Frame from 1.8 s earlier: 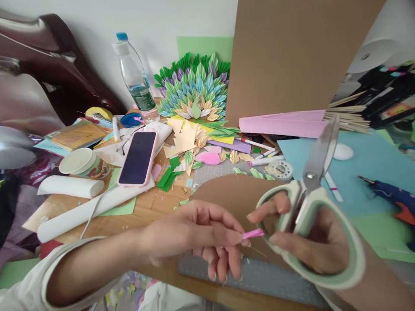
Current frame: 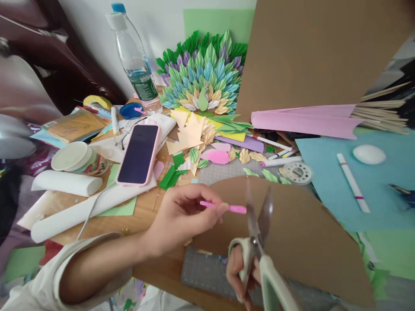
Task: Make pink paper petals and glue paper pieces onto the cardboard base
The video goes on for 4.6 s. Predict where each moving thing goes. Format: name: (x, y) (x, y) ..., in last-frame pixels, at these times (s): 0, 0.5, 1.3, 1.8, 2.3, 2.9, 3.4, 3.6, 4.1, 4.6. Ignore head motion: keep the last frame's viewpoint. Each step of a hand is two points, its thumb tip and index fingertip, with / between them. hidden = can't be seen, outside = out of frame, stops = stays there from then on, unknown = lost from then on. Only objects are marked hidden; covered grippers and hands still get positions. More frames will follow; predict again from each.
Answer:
white and green scissors: (255, 251) (238, 247) (275, 185) (271, 182) stops
bright pink pleated paper petal: (224, 206) (219, 211) (218, 226) (219, 265) (246, 271) (234, 252) (212, 237) (210, 228) (193, 211) (194, 213)
left hand: (229, 206)/(223, 215) (232, 211)/(221, 223) (225, 237)/(233, 232) (236, 293)/(232, 280) (255, 303)/(252, 295) (238, 269)/(239, 266) (218, 231)/(209, 240) (217, 222)/(208, 233) (168, 158)/(182, 187) (193, 206)/(193, 210)
right hand: (232, 234)/(237, 274) (224, 258)/(226, 281) (277, 198)/(293, 205) (243, 285)/(237, 289) (265, 302)/outside (255, 275)/(251, 293) (233, 253)/(224, 261) (230, 240)/(222, 248) (206, 220)/(206, 235) (206, 221)/(204, 235)

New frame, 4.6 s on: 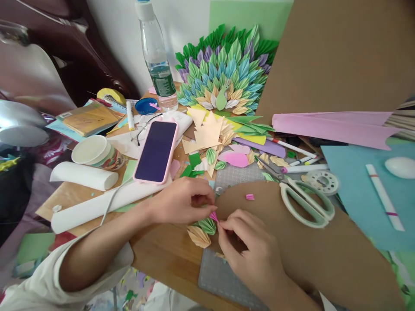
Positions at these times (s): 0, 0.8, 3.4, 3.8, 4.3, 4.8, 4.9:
bright pink pleated paper petal: (214, 216) (216, 219) (197, 164) (193, 171) stops
blue hot glue gun: outside outside (327, 204) (281, 223) (283, 226) (284, 230) (289, 229)
left hand: (214, 209)/(213, 212) (214, 213)/(211, 217) (201, 162)/(194, 167) (195, 166)/(183, 170) (194, 166)/(192, 175) (194, 167)/(196, 172) (195, 167)/(196, 172)
right hand: (227, 225)/(225, 239) (222, 221)/(225, 233) (293, 218)/(337, 238) (266, 224)/(276, 216) unknown

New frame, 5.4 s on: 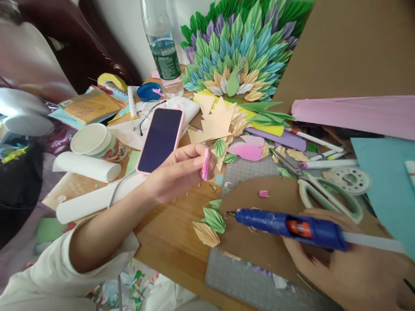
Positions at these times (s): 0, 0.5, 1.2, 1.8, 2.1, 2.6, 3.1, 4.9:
bright pink pleated paper petal: (206, 164) (205, 163) (224, 214) (229, 219) (227, 216) (226, 216) (220, 213) (220, 213)
blue hot glue gun: (298, 229) (312, 233) (332, 238) (329, 238) (328, 238) (326, 237) (324, 236) hidden
left hand: (206, 158)/(207, 164) (208, 161)/(206, 164) (227, 211)/(228, 202) (234, 215)/(228, 205) (235, 214)/(226, 202) (234, 213)/(224, 201) (219, 193)/(224, 191) (264, 182)/(269, 180)

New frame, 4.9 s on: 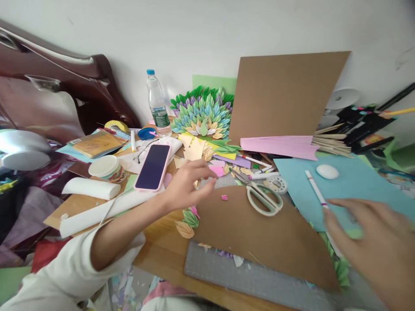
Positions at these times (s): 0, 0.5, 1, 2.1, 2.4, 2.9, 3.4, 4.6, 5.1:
white and green scissors: (257, 191) (254, 191) (294, 173) (296, 178) stops
light pink paper petal: (218, 162) (218, 162) (218, 162) (242, 196) (248, 213) (236, 208) (240, 204) (234, 216) (233, 213)
left hand: (212, 182)/(218, 183) (202, 180)/(207, 182) (207, 199)/(206, 198) (250, 207)/(238, 198) (249, 218)/(238, 214) (228, 207)/(229, 210) (221, 184)/(220, 187) (237, 219)/(234, 228) (235, 217)/(234, 224)

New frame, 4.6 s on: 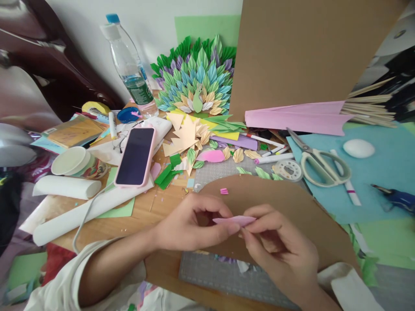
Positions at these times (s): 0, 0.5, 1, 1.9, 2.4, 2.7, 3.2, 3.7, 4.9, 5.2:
light pink paper petal: (235, 221) (234, 217) (235, 220) (234, 227) (230, 221) (239, 226) (240, 225) (243, 219) (237, 220) (236, 211)
left hand: (239, 227)/(234, 238) (237, 224)/(235, 231) (240, 227)/(241, 209) (234, 225)/(239, 229) (240, 229)/(240, 230) (241, 228)/(243, 231) (238, 228)/(247, 229) (237, 215)/(243, 223) (244, 242)/(249, 232) (238, 217)/(243, 221)
right hand: (245, 232)/(250, 238) (251, 227)/(258, 231) (251, 229)/(244, 229) (248, 230)/(244, 232) (249, 230)/(242, 233) (245, 233)/(247, 230) (249, 228)/(246, 228) (259, 224)/(250, 226) (250, 227)/(259, 236) (258, 216)/(267, 227)

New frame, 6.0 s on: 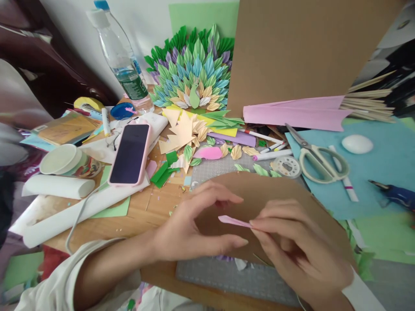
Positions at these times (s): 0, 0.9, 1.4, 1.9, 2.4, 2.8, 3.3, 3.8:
light pink paper petal: (235, 222) (231, 230) (229, 226) (236, 229) (230, 232) (234, 232) (232, 229) (240, 230)
left hand: (244, 245)/(247, 208) (235, 237)/(241, 243) (243, 235)/(240, 241) (238, 236)/(246, 236) (237, 235)/(244, 237) (244, 240)/(243, 235) (243, 248)/(251, 230) (239, 233)/(249, 233)
right hand: (257, 227)/(250, 228) (247, 236)/(245, 241) (247, 236)/(238, 237) (252, 231)/(252, 238) (249, 232)/(244, 236) (251, 229)/(244, 233) (253, 228)/(249, 232) (260, 226)/(274, 229)

